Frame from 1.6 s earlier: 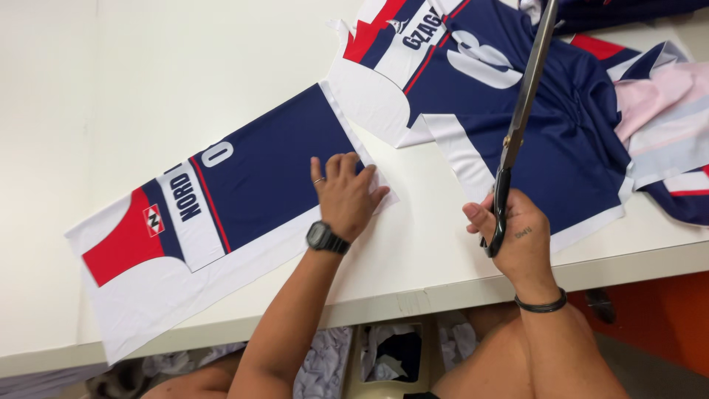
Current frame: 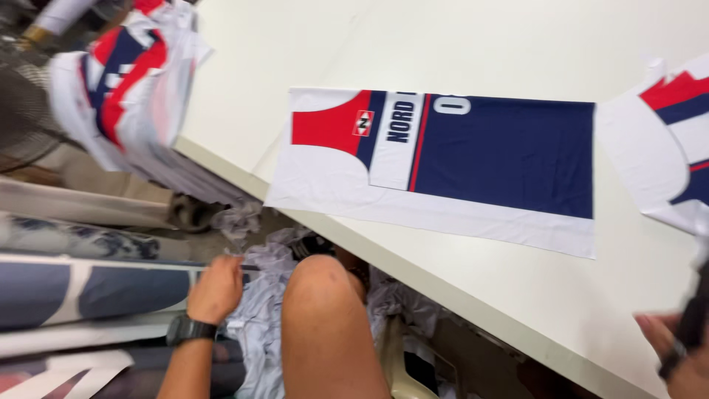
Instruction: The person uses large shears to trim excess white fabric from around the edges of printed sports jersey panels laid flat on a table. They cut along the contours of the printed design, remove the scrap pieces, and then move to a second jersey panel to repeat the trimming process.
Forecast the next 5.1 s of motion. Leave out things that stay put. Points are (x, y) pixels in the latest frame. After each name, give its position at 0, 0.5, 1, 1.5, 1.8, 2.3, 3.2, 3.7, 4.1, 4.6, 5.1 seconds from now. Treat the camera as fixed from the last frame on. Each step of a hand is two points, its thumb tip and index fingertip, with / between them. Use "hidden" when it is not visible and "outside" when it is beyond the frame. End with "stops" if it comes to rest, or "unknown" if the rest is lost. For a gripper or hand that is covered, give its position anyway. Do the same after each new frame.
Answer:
large black-handled shears: (696, 316) (515, 94) (580, 181) (553, 195) (552, 187) outside (456, 388) (459, 387) (460, 383) (477, 372) (449, 349)
navy, red and white NORD jersey panel: (438, 161) (414, 164) (446, 165) (475, 163) (477, 162) (481, 217) (450, 256) (449, 256) (448, 256) (445, 256) (466, 249)
left hand: (240, 263)/(241, 250) (321, 122)/(314, 116) unknown
right hand: (637, 307)/(670, 305) (527, 134)/(556, 124) (569, 236)/(610, 241) (542, 239)/(582, 230) (543, 241)/(581, 237) outside outside outside outside outside outside

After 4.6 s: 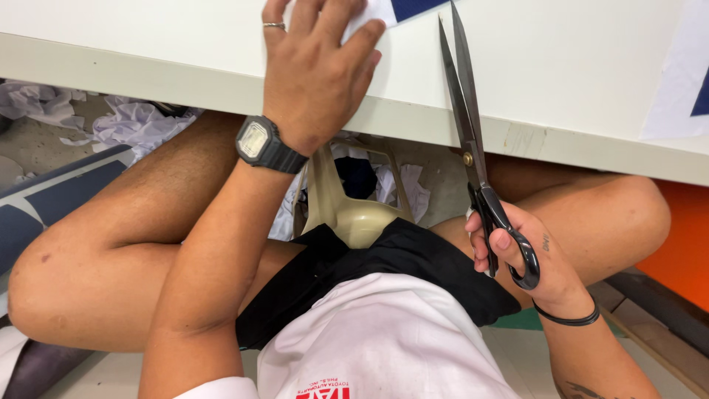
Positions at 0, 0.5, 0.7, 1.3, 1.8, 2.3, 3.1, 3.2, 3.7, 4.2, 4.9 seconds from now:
large black-handled shears: (470, 158) (433, 146) (431, 144) (429, 140) (420, 126) (417, 114) (434, 157) (458, 193) (430, 178) (404, 113) (397, 97)
navy, red and white NORD jersey panel: (401, 9) outside outside outside outside outside outside outside outside outside outside
left hand: (360, 56)/(370, 32) (369, 56)/(368, 30) (369, 54)/(369, 31) (363, 51)/(366, 35) (356, 53)/(366, 39) (353, 49)/(363, 35) (360, 56)/(360, 28) (369, 50)/(361, 19) (348, 5)/(339, 8) (336, 11)/(329, 14) (332, 6)/(322, 12)
right hand: (499, 235)/(470, 230) (452, 222)/(442, 218) (443, 218)/(439, 217) (439, 209)/(446, 221) (433, 195)/(435, 206) (424, 179)/(440, 198) (468, 246)/(451, 234) (479, 289)/(453, 256) (453, 256)/(450, 257) (421, 181)/(424, 203) (404, 162)/(420, 191)

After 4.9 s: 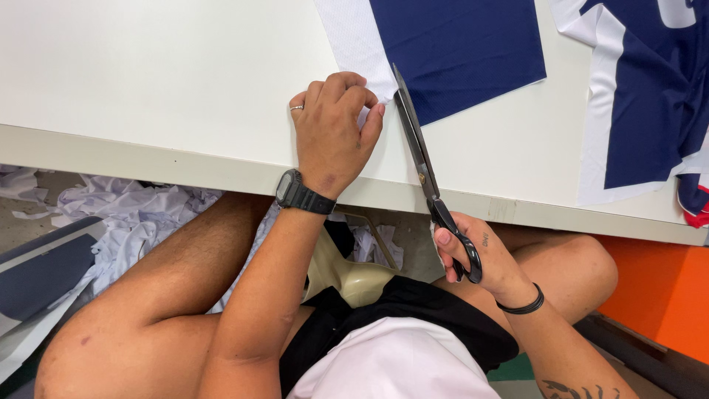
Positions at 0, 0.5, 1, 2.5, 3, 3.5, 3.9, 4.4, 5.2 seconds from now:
large black-handled shears: (424, 175) (425, 175) (426, 163) (412, 129) (415, 129) (410, 116) (406, 107) (404, 103) (391, 68)
navy, red and white NORD jersey panel: (443, 53) (440, 58) (434, 48) outside outside outside outside outside outside
left hand: (380, 107)/(371, 110) (379, 107)/(370, 110) (362, 104)/(356, 105) (349, 105)/(343, 110) (323, 88)/(313, 80) (365, 69)/(356, 62) (364, 67)/(355, 60) stops
right hand: (436, 230)/(439, 250) (434, 227)/(445, 246) (450, 211)/(446, 235) (433, 169)/(436, 201) (431, 172)/(438, 204) (433, 158)/(429, 194) (426, 145)/(425, 183) (419, 142)/(429, 177) (404, 103)/(412, 144)

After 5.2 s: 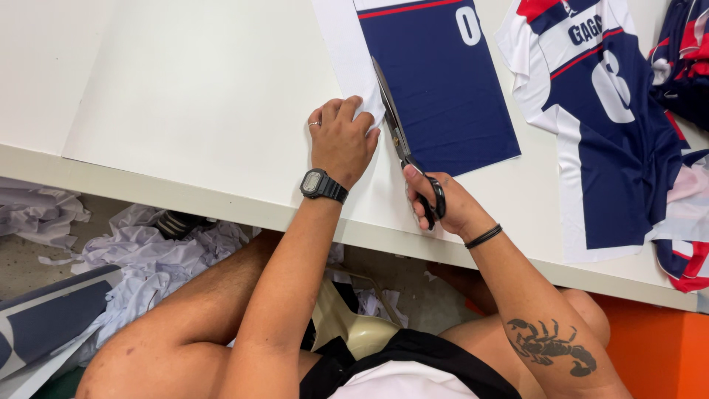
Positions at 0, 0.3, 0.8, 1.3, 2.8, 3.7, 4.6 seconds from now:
large black-handled shears: (399, 136) (391, 117) (387, 113) (381, 91) (368, 62) (361, 42) (407, 105)
navy, red and white NORD jersey panel: (421, 72) (417, 69) (415, 62) (407, 35) (403, 23) (396, 16) outside
left hand: (374, 133)/(369, 124) (373, 132)/(368, 123) (371, 132)/(366, 124) (369, 132)/(364, 123) (368, 131)/(363, 125) (368, 130)/(364, 123) (182, 31)/(149, 28)
right hand: (409, 163)/(413, 197) (405, 138)/(406, 177) (395, 137)/(403, 172) (394, 107)/(397, 149) (380, 70)/(382, 118) (368, 48)/(374, 96) (423, 153)/(422, 177)

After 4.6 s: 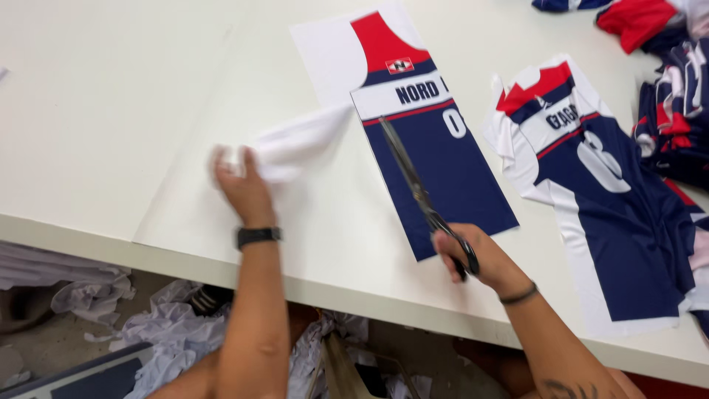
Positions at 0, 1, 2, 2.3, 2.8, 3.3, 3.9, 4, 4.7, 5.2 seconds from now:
large black-handled shears: (421, 197) (557, 218) (568, 159) (561, 150) (473, 315) (447, 301) (443, 294) (442, 295) (453, 289) (452, 278)
navy, red and white NORD jersey panel: (408, 122) (443, 174) (459, 190) (462, 183) (458, 190) (452, 193) (450, 191) stops
left hand: (251, 154)/(227, 153) (380, 226)/(364, 193) (395, 158)/(378, 129) (394, 155)/(373, 127) (399, 274)/(393, 245) (393, 237)/(380, 212) stops
right hand: (438, 235)/(440, 255) (563, 258)/(582, 242) (560, 192)/(587, 183) (553, 189)/(579, 179) (506, 366)/(490, 380) (463, 331)/(457, 355) (458, 329)/(456, 353) (457, 329)/(455, 353) (472, 320)/(480, 347) (478, 307)/(476, 335)

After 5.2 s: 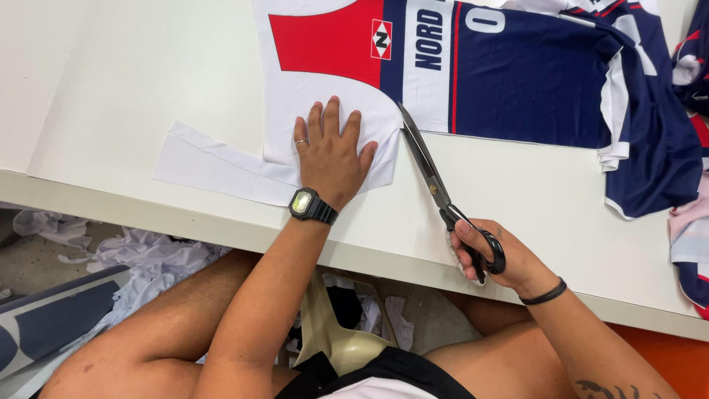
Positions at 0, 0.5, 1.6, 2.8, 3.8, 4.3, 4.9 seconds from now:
large black-handled shears: (435, 188) (438, 184) (447, 171) (457, 151) (544, 108) (579, 197) (444, 220)
navy, red and white NORD jersey panel: (441, 78) (436, 79) (439, 75) (442, 74) (437, 85) (470, 133) (456, 158)
left hand: (370, 146)/(354, 115) (368, 146)/(352, 116) (368, 144)/(352, 113) (369, 146)/(355, 114) (367, 42)/(319, 11) (393, 151)/(382, 117) (385, 183)/(369, 164)
right hand: (461, 220)/(456, 247) (465, 213)/(463, 241) (464, 207)/(477, 224) (479, 181)/(500, 193) (535, 156)/(564, 157) (535, 250)/(563, 242) (458, 266)/(452, 277)

